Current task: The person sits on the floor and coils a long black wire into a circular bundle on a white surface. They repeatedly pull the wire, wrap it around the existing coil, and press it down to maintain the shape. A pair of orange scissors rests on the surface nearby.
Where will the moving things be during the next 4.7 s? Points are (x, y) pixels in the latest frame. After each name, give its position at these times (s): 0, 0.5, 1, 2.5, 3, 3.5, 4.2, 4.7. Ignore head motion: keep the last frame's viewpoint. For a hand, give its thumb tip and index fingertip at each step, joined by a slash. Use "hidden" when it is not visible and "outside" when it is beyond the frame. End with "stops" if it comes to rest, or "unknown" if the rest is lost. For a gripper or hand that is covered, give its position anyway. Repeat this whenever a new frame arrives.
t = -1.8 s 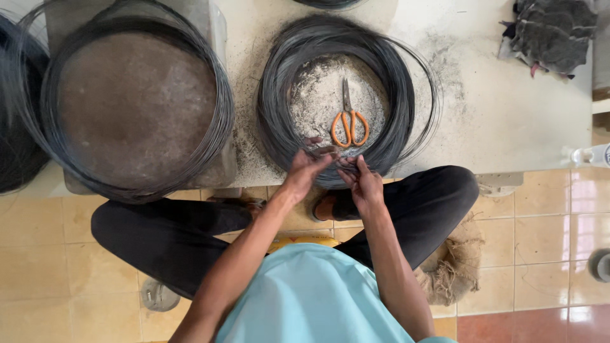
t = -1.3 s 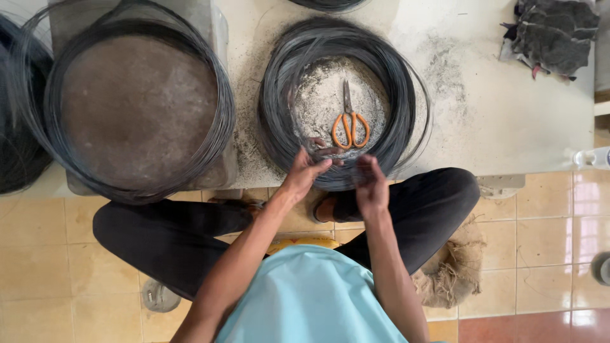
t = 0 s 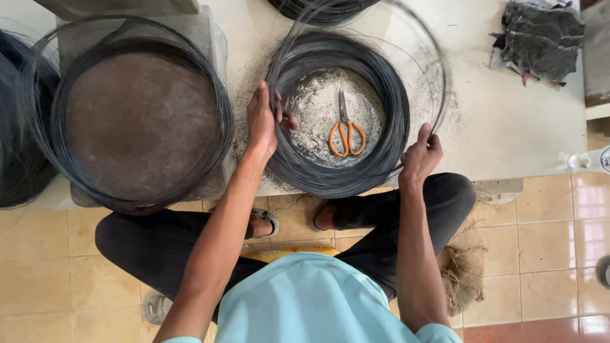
left hand: (254, 83)/(278, 96) (263, 83)/(277, 92) (264, 91)/(274, 105) (262, 126)/(270, 136) (284, 144)/(255, 128) (301, 152)/(281, 128) (346, 235)/(354, 186) (341, 205)/(344, 199)
right hand: (429, 123)/(420, 142) (430, 120)/(421, 135) (411, 109)/(446, 90) (457, 157)/(441, 181) (436, 160)/(423, 186) (421, 147)/(413, 177) (434, 139)/(425, 163) (426, 142)/(423, 153)

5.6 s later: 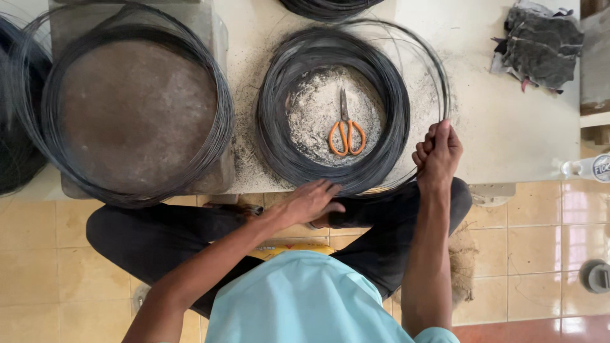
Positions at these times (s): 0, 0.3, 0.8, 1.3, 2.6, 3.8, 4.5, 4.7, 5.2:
left hand: (342, 212)/(339, 192) (310, 135)/(294, 123) (318, 80)/(264, 47) (289, 73)/(289, 67) (286, 86)/(293, 90) (299, 75)/(296, 75) (270, 66)/(277, 70) (302, 77)/(277, 57) (344, 190)/(344, 184)
right hand: (449, 120)/(432, 133) (451, 122)/(433, 140) (421, 123)/(437, 149) (430, 103)/(426, 110) (451, 113)/(442, 121) (455, 100)/(451, 101) (415, 127)/(407, 137) (446, 120)/(439, 136) (469, 88)/(467, 96)

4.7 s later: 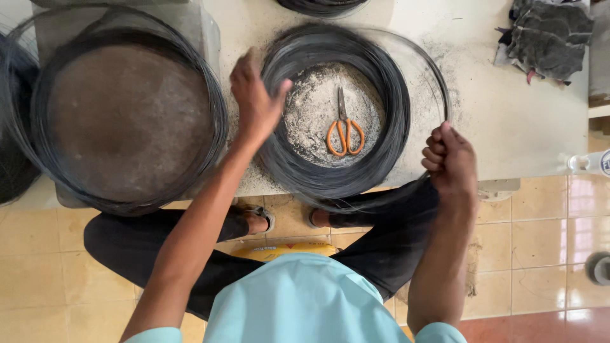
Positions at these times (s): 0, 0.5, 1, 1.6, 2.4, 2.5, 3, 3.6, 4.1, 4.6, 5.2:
coil of black wire: (343, 112) (342, 114) (336, 113) (335, 118) (332, 116) (331, 115) (328, 120) (331, 116) stops
left hand: (293, 82)/(266, 61) (340, 197)/(340, 190) (337, 154)/(348, 139) (347, 152)/(365, 141) (338, 146)/(355, 139) (339, 146)/(352, 139) (346, 145)/(364, 144) (332, 162)/(350, 145) (326, 180)/(336, 168) (346, 194)/(336, 173) (349, 210)/(339, 200)
right hand: (445, 122)/(437, 139) (469, 88)/(466, 96) (415, 152)/(401, 171) (361, 172)/(357, 179) (293, 158)/(288, 143) (303, 159)/(298, 147) (295, 168)/(294, 159) (319, 178)/(322, 181) (383, 182)/(395, 175) (427, 159)/(383, 155) (414, 138)/(409, 141)

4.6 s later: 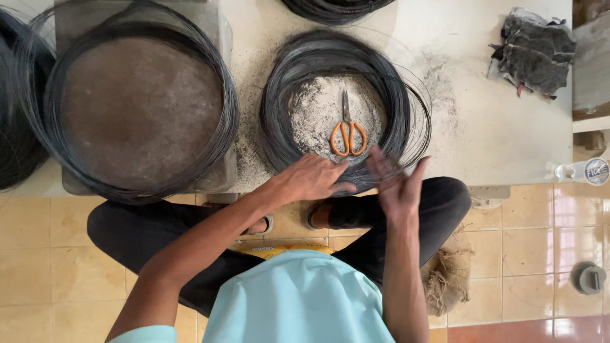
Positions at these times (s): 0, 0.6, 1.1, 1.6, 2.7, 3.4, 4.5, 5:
coil of black wire: (339, 113) (339, 115) (345, 112) (351, 112) (353, 108) (349, 111) (349, 108) (353, 106)
left hand: (355, 187)/(344, 168) (354, 205)/(344, 196) (358, 221)/(354, 197) (305, 95)/(244, 59) (297, 55)/(302, 56) (288, 63)/(295, 61) (315, 100)/(289, 64) (292, 73)/(291, 81)
right hand: (430, 158)/(387, 155) (417, 140)/(411, 142) (455, 142)/(432, 164) (464, 144)/(450, 175) (454, 126)/(452, 134) (444, 114)/(447, 109) (452, 111)/(445, 117) (457, 98)/(453, 100)

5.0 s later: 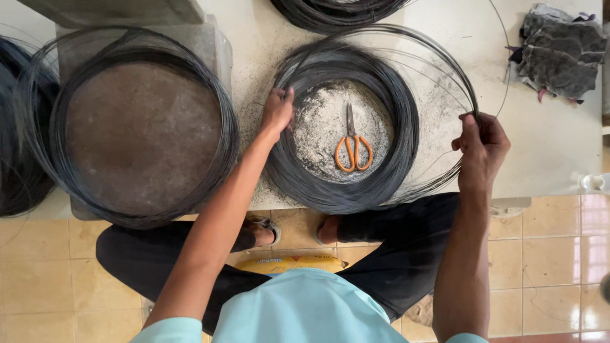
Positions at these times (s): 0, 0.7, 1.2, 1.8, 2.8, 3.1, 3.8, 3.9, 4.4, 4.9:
left hand: (292, 90)/(291, 97) (294, 64)/(299, 62) (315, 92)/(325, 90) (259, 61)/(273, 67) (268, 68)/(272, 79) (278, 75)/(282, 79) (276, 77)/(283, 83) (276, 83)/(280, 79) (279, 92)/(285, 90) (270, 108)/(276, 117)
right hand: (466, 117)/(462, 119) (451, 123)/(451, 119) (420, 106)/(510, 89) (445, 121)/(449, 132) (460, 126)/(460, 139) (495, 115)/(493, 121) (499, 122)/(495, 132) (476, 123)/(496, 122) (451, 123)/(441, 133) (457, 156)/(466, 180)

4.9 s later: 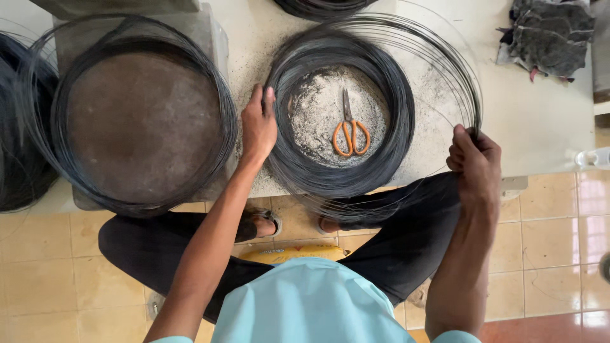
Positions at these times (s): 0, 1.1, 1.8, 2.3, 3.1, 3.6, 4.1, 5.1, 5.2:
coil of black wire: (355, 112) (353, 123) (359, 114) (353, 119) (344, 121) (348, 118) (347, 119) (353, 116) (352, 116)
left hand: (269, 90)/(275, 100) (281, 99)/(264, 86) (275, 101)/(276, 86) (265, 109)/(264, 86) (245, 128)/(249, 107) (251, 121)/(247, 106) (285, 128)/(273, 138) (277, 118)/(278, 113) (276, 117)/(277, 112)
right hand: (454, 128)/(463, 150) (496, 138)/(491, 161) (501, 97)/(494, 114) (511, 119)/(513, 108) (459, 104)/(463, 109) (462, 109)/(465, 109) (444, 107)/(447, 107) (462, 108)/(465, 108) (459, 110)/(462, 106)

